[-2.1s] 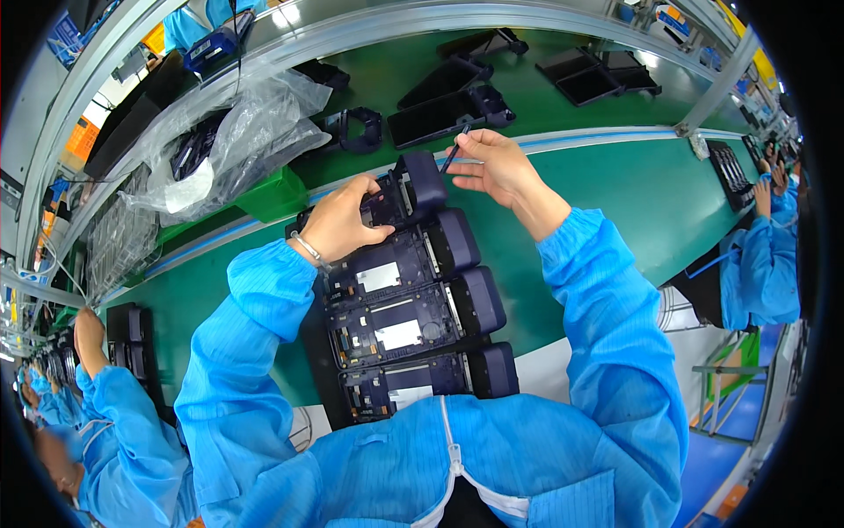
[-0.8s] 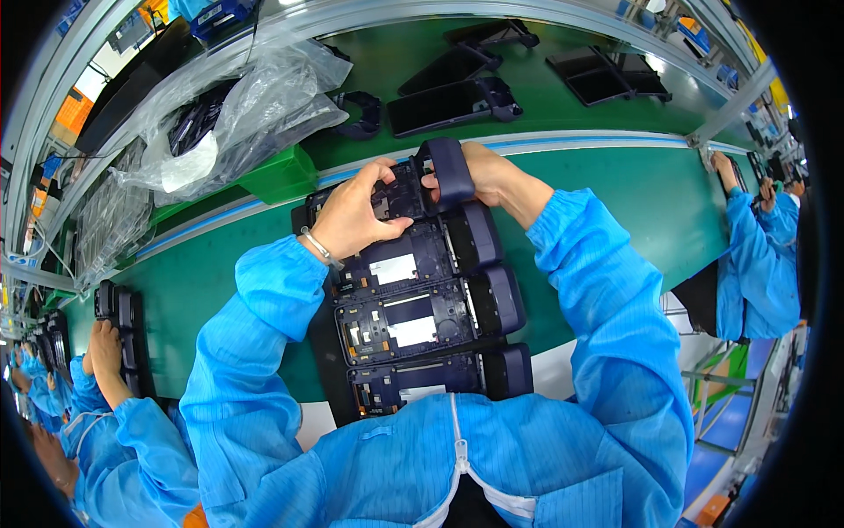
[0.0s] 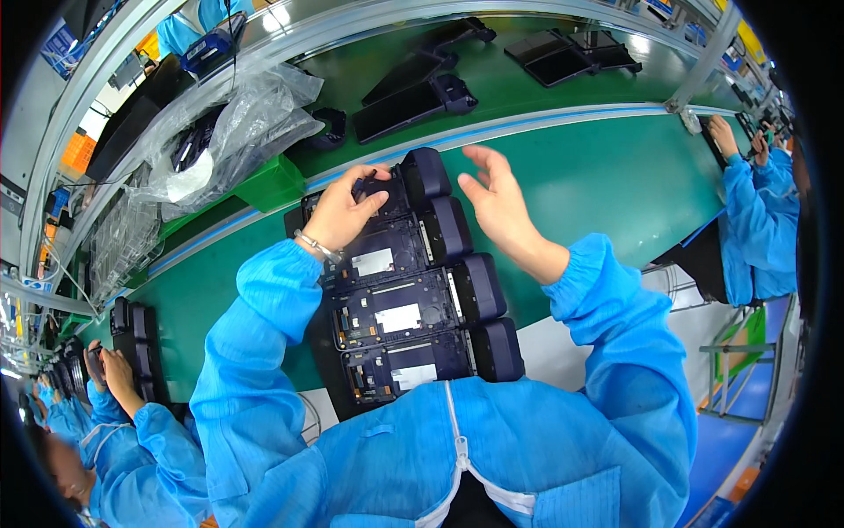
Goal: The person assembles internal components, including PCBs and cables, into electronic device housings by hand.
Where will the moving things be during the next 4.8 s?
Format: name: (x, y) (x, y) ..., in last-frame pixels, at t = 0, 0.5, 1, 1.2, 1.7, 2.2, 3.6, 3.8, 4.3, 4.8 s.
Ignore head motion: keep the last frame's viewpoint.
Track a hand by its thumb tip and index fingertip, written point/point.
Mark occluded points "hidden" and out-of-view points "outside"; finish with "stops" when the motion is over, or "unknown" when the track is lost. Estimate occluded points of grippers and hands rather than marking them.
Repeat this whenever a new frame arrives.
thin dark plastic strip: hidden (426, 202) (433, 199) (427, 197) (433, 205) (492, 205) hidden hidden hidden hidden
left hand: (388, 201)/(388, 179) (424, 206)/(443, 208) (420, 221)/(421, 214) (416, 223)/(411, 214) (422, 231)/(416, 219) (401, 245)/(397, 208) (405, 276)/(392, 224) (407, 277)/(393, 224) (409, 280)/(395, 230) (404, 275)/(392, 228)
right hand: (462, 175)/(460, 152) (433, 192)/(428, 178) (450, 179)/(444, 171) (457, 181)/(446, 180) (460, 186)/(445, 195) (492, 215)/(487, 214) (425, 235)/(429, 230) (424, 238)/(429, 230) (423, 216)/(426, 218) (466, 211)/(461, 210)

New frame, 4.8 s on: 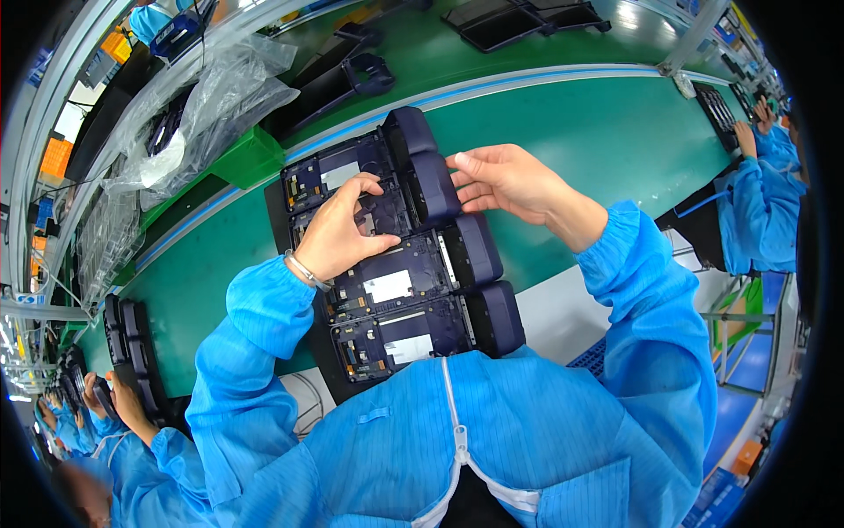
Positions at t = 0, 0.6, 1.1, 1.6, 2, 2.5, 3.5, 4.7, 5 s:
thin dark plastic strip: hidden (411, 208) (445, 201) (456, 200) (517, 192) (499, 222) hidden hidden hidden
thin dark plastic strip: hidden hidden hidden hidden hidden hidden hidden (430, 268) (458, 252)
left hand: (393, 240)/(377, 192) (428, 239)/(448, 223) (423, 208)/(433, 208) (448, 233)/(441, 224) (434, 278)/(418, 229) (419, 307)/(415, 235) (419, 311)/(409, 230) (456, 304)/(470, 274) (460, 290)/(469, 266)
right hand: (455, 169)/(450, 170) (433, 198)/(421, 191) (469, 169)/(463, 173) (472, 196)/(463, 191) (517, 186)/(507, 182) (502, 207)/(496, 206) (452, 254)/(452, 243) (450, 258)/(434, 239) (483, 221)/(475, 214)

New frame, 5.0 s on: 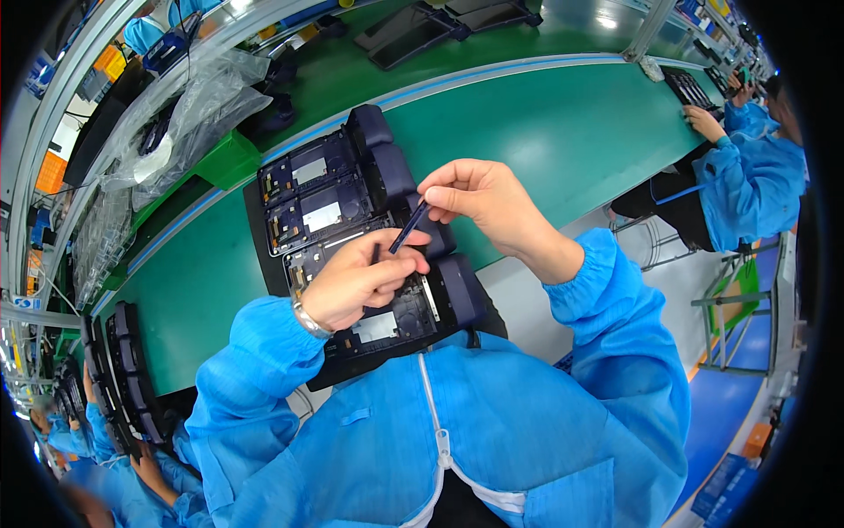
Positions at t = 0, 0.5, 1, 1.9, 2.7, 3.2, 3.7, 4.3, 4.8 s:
dark purple device housing: (323, 161) (323, 161) (323, 161) (323, 161) (323, 161) (323, 161) (328, 165) (404, 129) (550, 79)
dark purple device housing: (336, 207) (336, 207) (336, 207) (336, 207) (336, 207) (336, 207) (339, 210) (426, 168) (573, 108)
dark purple device housing: (330, 259) (330, 259) (330, 259) (330, 259) (330, 259) (330, 259) (375, 264) (468, 214) (603, 143)
dark purple device housing: (396, 313) (396, 313) (396, 313) (399, 306) (399, 314) (387, 315) (380, 310) (477, 260) (614, 179)
black foam tray: (357, 242) (357, 242) (357, 242) (357, 242) (357, 242) (357, 242) (350, 245) (435, 207) (577, 137)
thin dark plastic strip: (409, 226) (442, 239) (501, 233) hidden hidden hidden hidden hidden hidden
left hand: (412, 260)/(423, 241) (415, 255)/(412, 245) (415, 337)/(390, 275) (394, 350)/(378, 283) (395, 354)/(378, 285) (384, 348)/(371, 296) (270, 302)/(258, 286) (354, 262)/(350, 243) (536, 167)/(533, 152)
right hand: (430, 194)/(423, 190) (471, 213)/(457, 213) (505, 240)/(503, 234) (460, 286)/(449, 283) (437, 313)/(433, 292) (441, 285)/(424, 275) (446, 316)/(432, 295) (544, 261)/(535, 245) (641, 197)/(644, 183)

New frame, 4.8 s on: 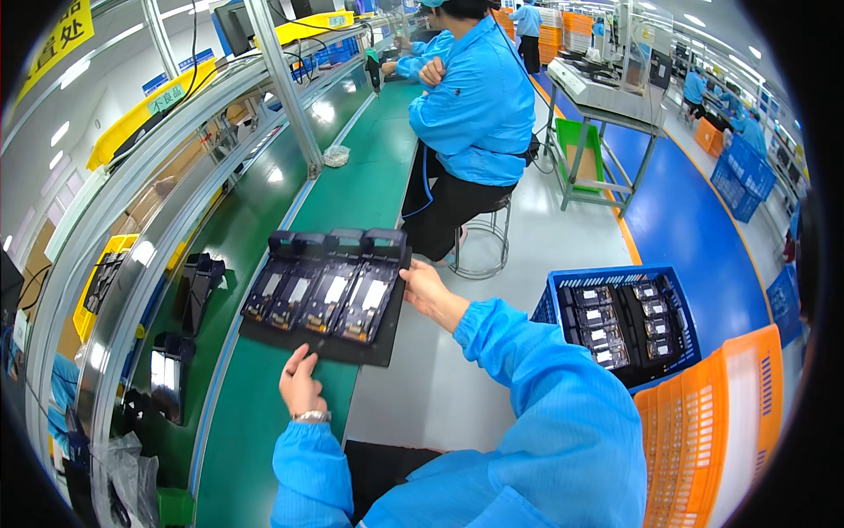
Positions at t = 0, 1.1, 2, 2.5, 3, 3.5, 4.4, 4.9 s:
dark purple device housing: (270, 280) (276, 264) stops
black foam tray: (320, 298) (322, 277) stops
black foam tray: outside outside outside outside outside (286, 517) stops
dark purple device housing: outside outside outside outside (213, 503) (207, 493) stops
dark purple device housing: outside outside outside outside (244, 519) (240, 507) stops
thin dark plastic strip: hidden hidden hidden outside outside outside (234, 499) (223, 493)
left hand: (311, 360)/(303, 349) outside outside outside outside outside (241, 517)/(242, 506) (231, 508)/(220, 499)
right hand: (400, 272)/(392, 260) (276, 481)/(271, 484) outside outside (300, 492)/(278, 484) (278, 454)/(258, 444) (224, 483)/(220, 481) (230, 480)/(221, 474)

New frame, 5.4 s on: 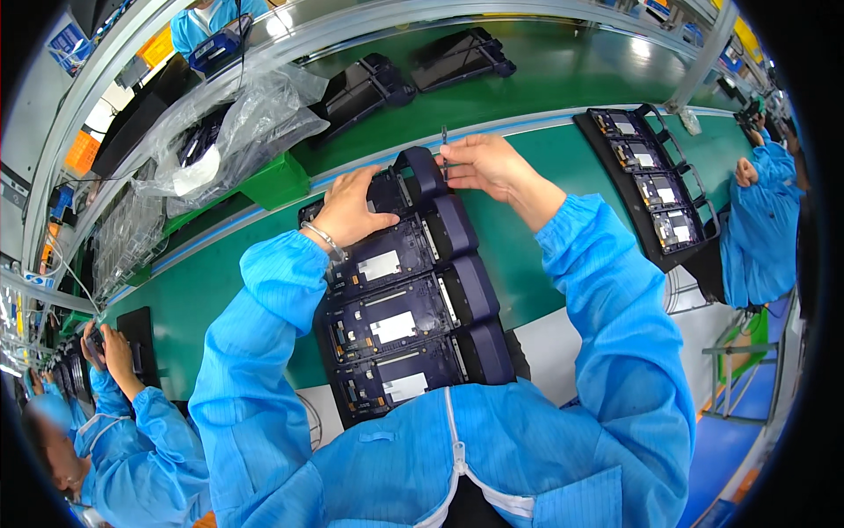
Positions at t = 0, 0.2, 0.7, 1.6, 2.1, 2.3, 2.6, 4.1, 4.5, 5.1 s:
bunch of dark plastic strips: hidden hidden hidden hidden hidden hidden hidden hidden (195, 150) (182, 124)
right hand: (444, 148)/(441, 153) (442, 140)/(440, 146) (420, 166)/(414, 168) (426, 168)/(421, 169) (489, 175)/(487, 165) (486, 174)/(483, 165) (485, 178)/(483, 168) (480, 182)/(474, 177) stops

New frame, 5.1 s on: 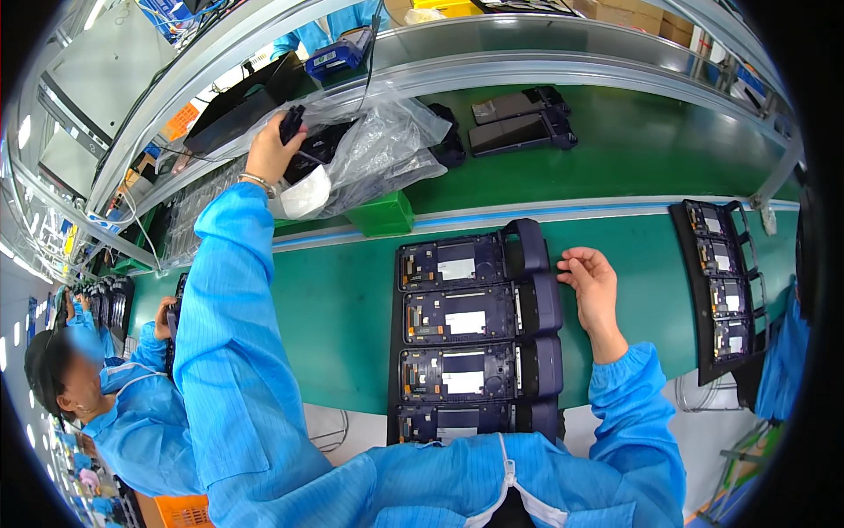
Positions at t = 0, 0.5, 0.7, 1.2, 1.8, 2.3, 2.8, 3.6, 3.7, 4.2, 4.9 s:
bunch of dark plastic strips: (290, 125) (276, 120) (266, 121) (253, 143) (459, 247) (510, 348) (500, 351) (488, 340) (489, 342) (437, 309) (475, 315)
thin dark plastic strip: hidden hidden hidden hidden hidden hidden (519, 341) (532, 331) (535, 331) (571, 306) (563, 293)
left hand: (305, 135)/(299, 122) (299, 118)/(301, 116) (287, 113)/(287, 113) (236, 116)/(247, 122) (470, 226)/(481, 235) (535, 325)/(537, 337) (527, 352)/(538, 346) (523, 355)/(519, 348) (523, 357)/(520, 351) (463, 333)/(458, 307) (481, 340)/(475, 310)
right hand: (574, 259)/(570, 252) (574, 258)/(570, 251) (574, 258)/(569, 251) (583, 258)/(578, 250) (521, 216)/(487, 235) (503, 305)/(492, 295) (525, 323)/(524, 322) (547, 315)/(541, 311) (539, 330)/(536, 324) (579, 287)/(574, 295) (570, 273)/(568, 282)

